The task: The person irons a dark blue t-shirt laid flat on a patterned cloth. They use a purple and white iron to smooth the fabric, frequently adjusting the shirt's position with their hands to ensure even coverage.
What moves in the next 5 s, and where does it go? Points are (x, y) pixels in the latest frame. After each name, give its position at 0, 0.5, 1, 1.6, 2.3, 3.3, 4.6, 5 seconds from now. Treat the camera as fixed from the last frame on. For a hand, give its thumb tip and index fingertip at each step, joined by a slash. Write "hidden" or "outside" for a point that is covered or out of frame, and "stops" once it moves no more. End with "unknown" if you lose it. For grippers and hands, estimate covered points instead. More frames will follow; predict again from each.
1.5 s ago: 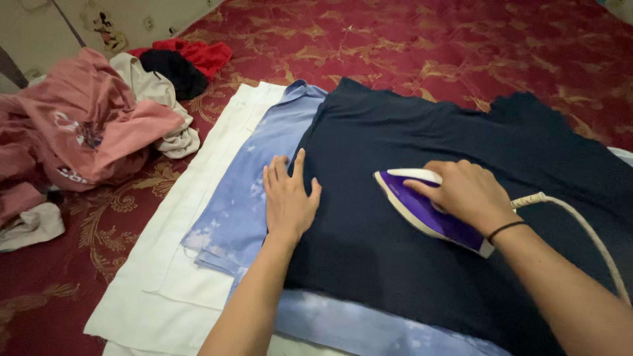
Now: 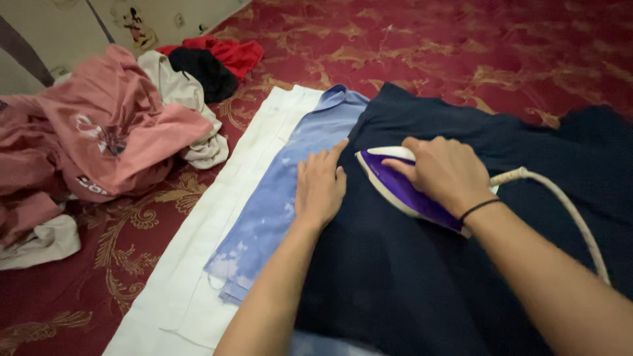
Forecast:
purple and white iron: (411, 188) (410, 179) (401, 183) (417, 190) (472, 271) (453, 293) (435, 273) (478, 305)
left hand: (342, 170)/(344, 139) (342, 170)/(349, 152) (339, 171)/(343, 148) (350, 180)/(349, 154) (344, 227)/(333, 189) (347, 228)/(344, 193) (340, 226)/(342, 195) (346, 230)/(345, 195)
right hand: (385, 161)/(408, 153) (379, 150)/(403, 159) (374, 157)/(400, 149) (388, 160)/(415, 157) (434, 242)/(452, 231) (411, 271)/(437, 266) (397, 242)/(417, 230) (439, 275)/(454, 255)

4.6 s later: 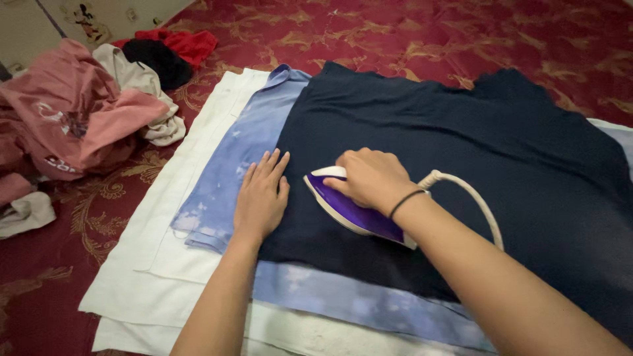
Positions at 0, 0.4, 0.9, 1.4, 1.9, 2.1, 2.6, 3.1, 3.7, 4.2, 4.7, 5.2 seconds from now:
purple and white iron: (359, 206) (389, 224) (365, 193) (381, 224) (402, 211) (440, 202) (468, 220) (463, 209) (478, 231) (467, 209) (472, 222) (466, 215)
left hand: (284, 180)/(284, 154) (289, 183)/(286, 153) (296, 183)/(299, 158) (298, 189)/(301, 164) (342, 197)/(327, 166) (339, 194)/(332, 164) (422, 305)/(416, 292) (429, 263)/(430, 247) (457, 228)/(462, 200) (339, 203)/(331, 170) (363, 298)/(369, 248) (357, 282)/(353, 268)
right hand: (326, 183)/(345, 175) (357, 203)/(373, 190) (341, 164)/(357, 158) (351, 193)/(365, 186) (378, 182)/(396, 176) (418, 171)/(437, 166) (439, 187)/(450, 181) (440, 178)/(460, 174) (442, 197)/(451, 195) (445, 176)/(467, 174) (439, 193)/(453, 197) (441, 183)/(460, 179)

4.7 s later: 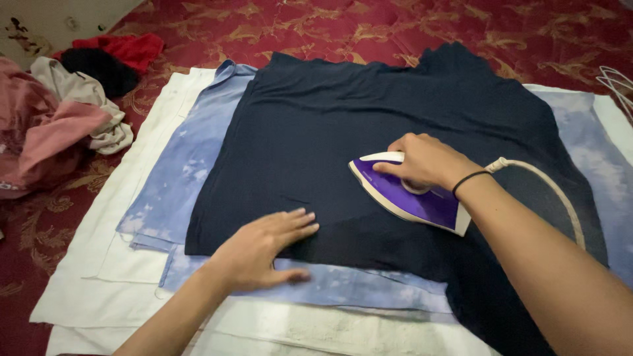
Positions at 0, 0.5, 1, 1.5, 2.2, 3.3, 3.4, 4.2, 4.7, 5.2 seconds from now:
purple and white iron: (409, 193) (402, 187) (393, 173) (396, 180) (420, 204) (409, 194) (406, 189) (445, 196) (442, 190) (436, 172)
left hand: (306, 275)/(310, 227) (299, 260)/(297, 248) (354, 166)/(347, 136) (355, 169)/(348, 142) (354, 168)/(348, 142) (356, 171)/(350, 142) (359, 173)/(354, 143) (362, 175)/(358, 147) (393, 176)/(386, 144) (398, 177)/(390, 147)
right hand: (376, 168)/(392, 172) (376, 158)/(396, 153) (369, 144)/(391, 140) (368, 148)/(380, 143) (394, 173)/(382, 150) (390, 162)/(384, 146) (388, 158)/(382, 142) (419, 165)/(410, 152) (424, 161)/(418, 144) (415, 141)/(410, 128)

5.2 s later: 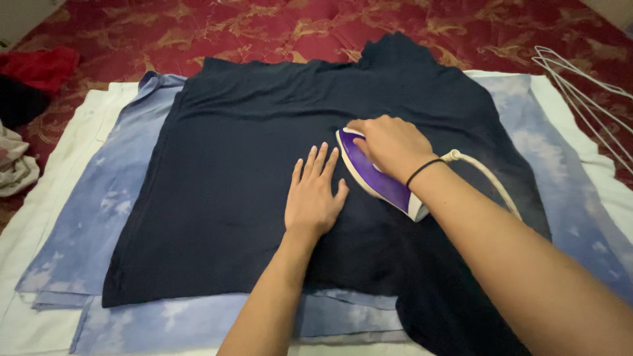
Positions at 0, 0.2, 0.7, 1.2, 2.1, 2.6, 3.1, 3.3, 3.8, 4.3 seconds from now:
purple and white iron: (380, 172) (406, 188) (438, 203) (402, 168) (487, 179) (484, 195) (456, 160) (455, 157) (488, 198) (458, 163)
left hand: (344, 181)/(333, 149) (343, 181)/(334, 148) (344, 179)/(334, 146) (354, 190)/(352, 158) (349, 187)/(350, 156) (390, 190)/(388, 156) (420, 183)/(410, 146) stops
right hand: (354, 142)/(349, 127) (376, 160)/(367, 144) (406, 175)/(404, 158) (378, 138)/(386, 125) (455, 149)/(449, 139) (452, 170)/(452, 150) (434, 134)/(442, 120) (433, 129)/(439, 115) (455, 170)/(454, 155) (437, 135)/(450, 126)

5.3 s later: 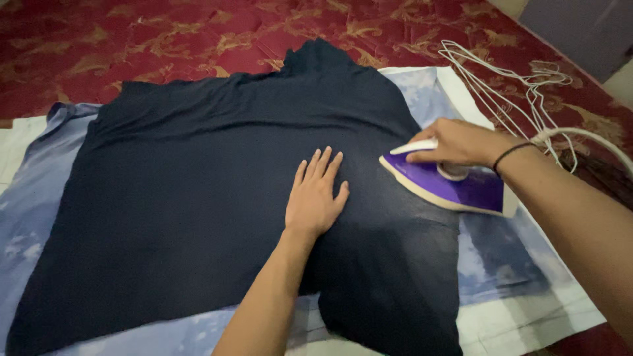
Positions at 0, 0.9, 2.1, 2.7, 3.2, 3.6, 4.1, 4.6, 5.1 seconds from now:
purple and white iron: (449, 181) (434, 159) (440, 217) (402, 221) (417, 225) (397, 228) (335, 235) (275, 250) (201, 247)
left hand: (347, 183)/(338, 152) (459, 297)/(482, 257) (403, 354)/(404, 329) (320, 229)/(313, 195) (324, 260)/(321, 216) (290, 306)/(304, 285) (236, 262)/(241, 253) (97, 252)/(71, 225) (78, 260)/(71, 230)
right hand: (410, 160)/(409, 151) (403, 134)/(415, 126) (396, 206)/(419, 197) (358, 213)/(387, 204) (369, 211)/(401, 214) (350, 214)/(381, 223) (287, 226)/(315, 226) (222, 248)/(256, 233) (148, 242)/(182, 219)

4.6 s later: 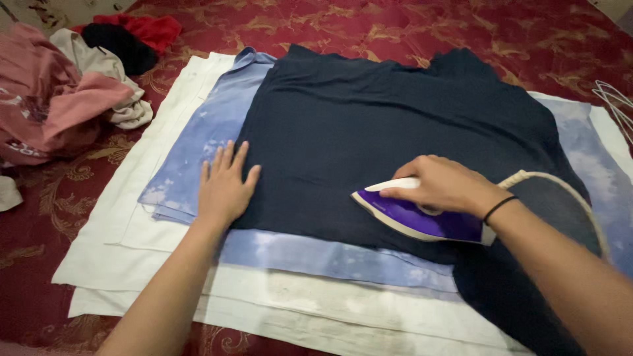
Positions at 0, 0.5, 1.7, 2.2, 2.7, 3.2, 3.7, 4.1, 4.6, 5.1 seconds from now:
purple and white iron: (421, 213) (353, 191) (385, 173) (409, 199) (401, 174) (418, 203) (406, 183) (405, 172) (451, 169) (462, 203)
left hand: (258, 169)/(243, 141) (248, 169)/(248, 144) (320, 171)/(317, 141) (325, 167)/(329, 138) (363, 168)/(361, 141) (364, 169)/(366, 141) (366, 171)/(365, 141) (367, 171)/(365, 143) (366, 171)/(363, 143) (370, 170)/(369, 144)
right hand: (380, 195)/(399, 195) (318, 171)/(338, 164) (362, 144)/(379, 142) (382, 172)/(396, 165) (379, 144)/(397, 140) (391, 173)/(402, 167) (386, 157)/(402, 153) (386, 144)/(402, 141) (429, 138)/(440, 134) (438, 173)/(448, 170)

